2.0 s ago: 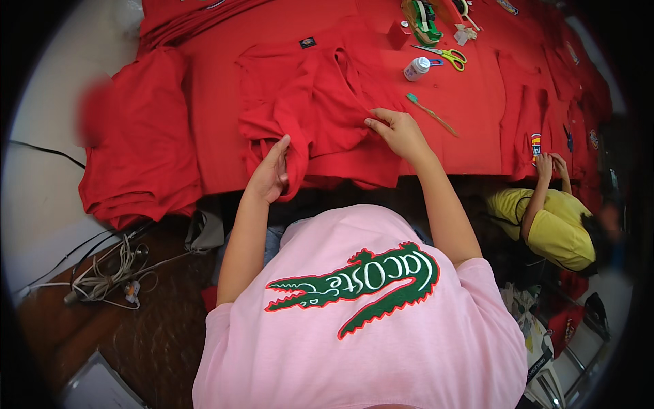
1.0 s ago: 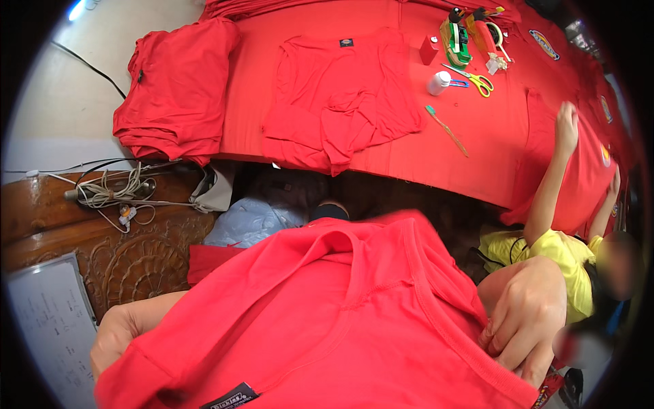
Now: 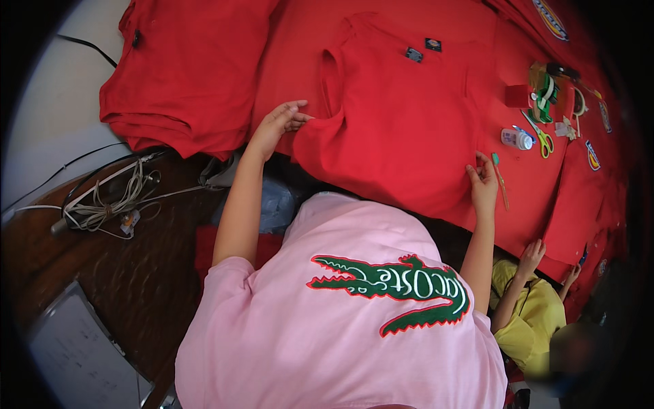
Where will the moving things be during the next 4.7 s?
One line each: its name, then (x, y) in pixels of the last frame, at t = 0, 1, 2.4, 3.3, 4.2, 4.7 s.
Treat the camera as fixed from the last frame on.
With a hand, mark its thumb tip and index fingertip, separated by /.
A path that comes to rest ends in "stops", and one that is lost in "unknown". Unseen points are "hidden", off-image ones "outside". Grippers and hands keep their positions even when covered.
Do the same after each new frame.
red sleeveless shirt: (393, 133) (386, 139) (405, 146) stops
small red can with white nozzle: (517, 96) (517, 96) (517, 96) (500, 178) (469, 175) (468, 172)
left hand: (297, 109)/(306, 103) (290, 154)/(286, 138) (460, 122)/(461, 111) (463, 118)/(449, 97) (465, 115)/(449, 93) (465, 117)/(449, 99)
right hand: (467, 166)/(474, 153) (469, 172)/(475, 159) (532, 148)/(543, 146) (493, 173)/(505, 167) (466, 181)/(471, 164) (467, 174)/(470, 159)

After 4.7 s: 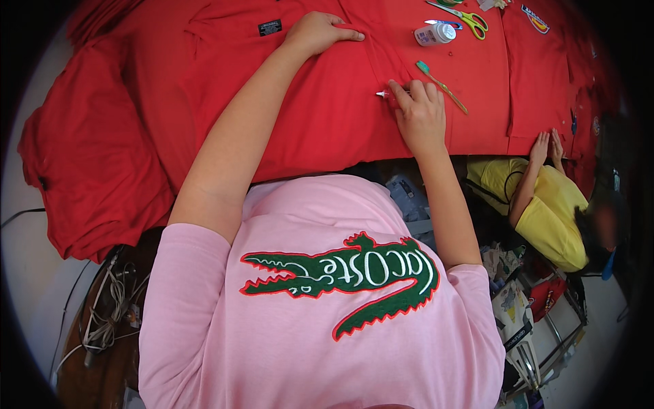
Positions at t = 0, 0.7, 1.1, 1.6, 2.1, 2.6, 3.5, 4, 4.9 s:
red sleeveless shirt: (315, 104) (314, 104) (313, 105) (315, 105) (316, 107) (314, 107) (311, 110) (312, 112) (295, 107)
small red can with white nozzle: (398, 97) (402, 93) (400, 93) (395, 96) (421, 132) (412, 144) (376, 71) (355, 63) (407, 35)
left hand: (364, 41)/(341, 32) (362, 41)/(340, 29) (363, 41)/(341, 30) (366, 40)/(345, 28) (358, 38)/(333, 20) (360, 37)/(335, 21) (361, 38)/(337, 24) (361, 39)/(338, 28) (161, 141)/(165, 131)
right hand: (398, 101)/(392, 83) (407, 95)/(394, 75) (406, 95)/(400, 80) (399, 99)/(396, 90) (427, 139)/(424, 125) (417, 150)/(413, 138) (380, 74)/(376, 65) (361, 63)/(357, 55) (410, 37)/(424, 27)

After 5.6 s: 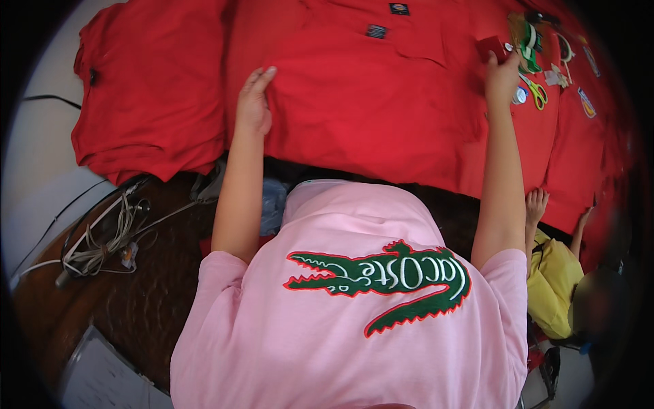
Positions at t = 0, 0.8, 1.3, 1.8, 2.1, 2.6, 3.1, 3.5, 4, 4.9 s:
red sleeveless shirt: (363, 107) (363, 107) (363, 107) (392, 116) (337, 115) (381, 166) (395, 184) (404, 153) (328, 163) (402, 169)
left hand: (274, 73)/(271, 68) (370, 67)/(372, 52) (424, 72)/(425, 54) (455, 72)/(450, 75) (444, 96)/(455, 96) (389, 106)/(399, 124) (404, 117)/(430, 121) (412, 105)/(428, 99) (409, 124)/(421, 117) (424, 126)/(434, 124)
right hand: (489, 48)/(508, 51) (499, 50)/(513, 45) (496, 73)/(511, 68) (460, 143)/(456, 147) (442, 123)/(452, 133) (397, 137)/(406, 138) (371, 171)/(372, 169) (432, 116)/(430, 96) (389, 174)/(375, 166) (426, 156)/(439, 163)

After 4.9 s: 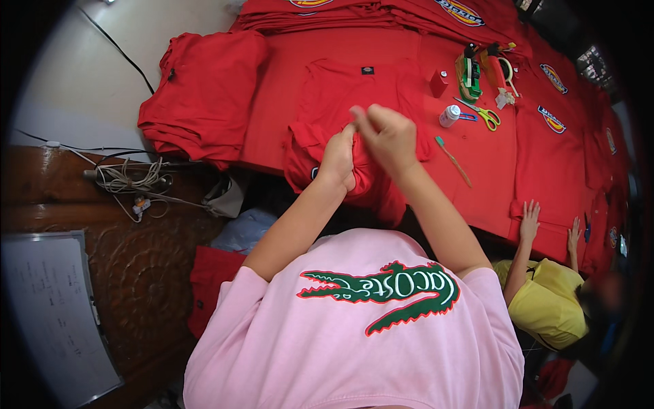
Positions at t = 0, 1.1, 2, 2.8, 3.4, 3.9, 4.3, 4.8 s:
red sleeveless shirt: (363, 179) (363, 171) (335, 182) (313, 171) (310, 174) (335, 152) (337, 172) (344, 151)
left hand: (356, 120)/(366, 122) (349, 131)/(363, 139) (330, 116)/(337, 123) (360, 148)/(370, 149) (358, 139)/(375, 144) (348, 142)/(361, 145) (345, 139)/(356, 141) (351, 133)/(361, 137)
right hand: (348, 126)/(359, 132) (376, 116)/(382, 125) (336, 147)/(353, 149) (336, 146)/(327, 140) (344, 154)/(327, 141) (351, 136)/(345, 122) (337, 135)/(334, 122) (323, 150)/(315, 138)

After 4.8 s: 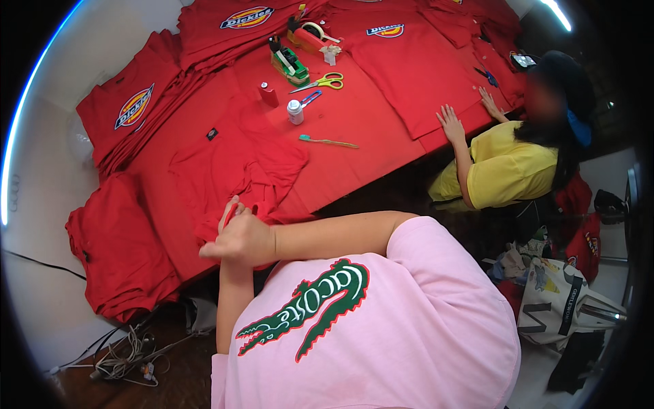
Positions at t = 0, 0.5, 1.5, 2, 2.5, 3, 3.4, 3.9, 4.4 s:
red sleeveless shirt: (240, 215) (246, 216) (213, 196) (231, 206) (238, 224) (239, 198) (220, 203) (236, 214) (228, 230)
left hand: (231, 198)/(243, 193) (196, 192)/(216, 188) (168, 176)/(157, 156) (196, 152)/(210, 152) (214, 173)/(225, 168) (195, 173)/(214, 164) (187, 172)/(199, 165) (202, 173)/(216, 171) (202, 182)/(213, 182)
right hand: (220, 232)/(206, 229) (214, 170)/(217, 170) (223, 127)/(218, 134) (197, 159)/(208, 161) (189, 192)/(202, 186) (211, 146)/(227, 148) (211, 166)/(214, 170) (201, 178)/(211, 176) (196, 214)/(209, 212)

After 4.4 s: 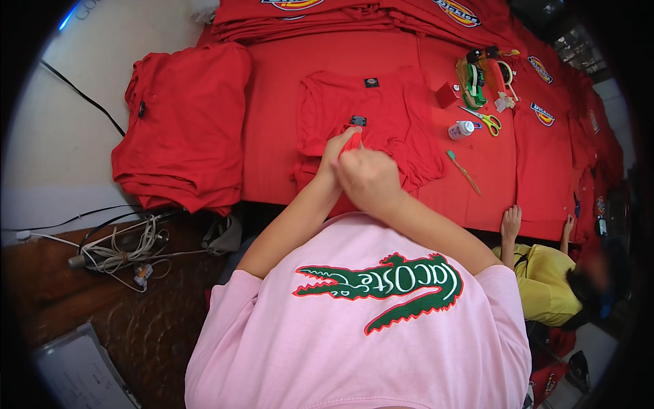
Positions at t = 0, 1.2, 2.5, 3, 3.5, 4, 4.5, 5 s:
red sleeveless shirt: (349, 189) (349, 189) (358, 151) (363, 158) (370, 161) (370, 161) (364, 159) (360, 179)
toothbrush with green head: (464, 172) (464, 172) (464, 172) (464, 172) (464, 172) (471, 182) (464, 190) (470, 222)
left hand: (351, 125)/(363, 133) (349, 134)/(360, 143) (244, 103)/(257, 105) (260, 89)/(270, 88) (343, 143)/(331, 117) (297, 193)/(283, 189) (303, 187)/(295, 191) (274, 192)/(276, 198)
right hand: (338, 156)/(353, 163) (340, 162)/(351, 163) (468, 123)/(455, 121) (469, 134)/(455, 134) (477, 148)/(484, 147) (467, 186)/(467, 186) (454, 176)/(453, 182) (463, 211)/(459, 218)

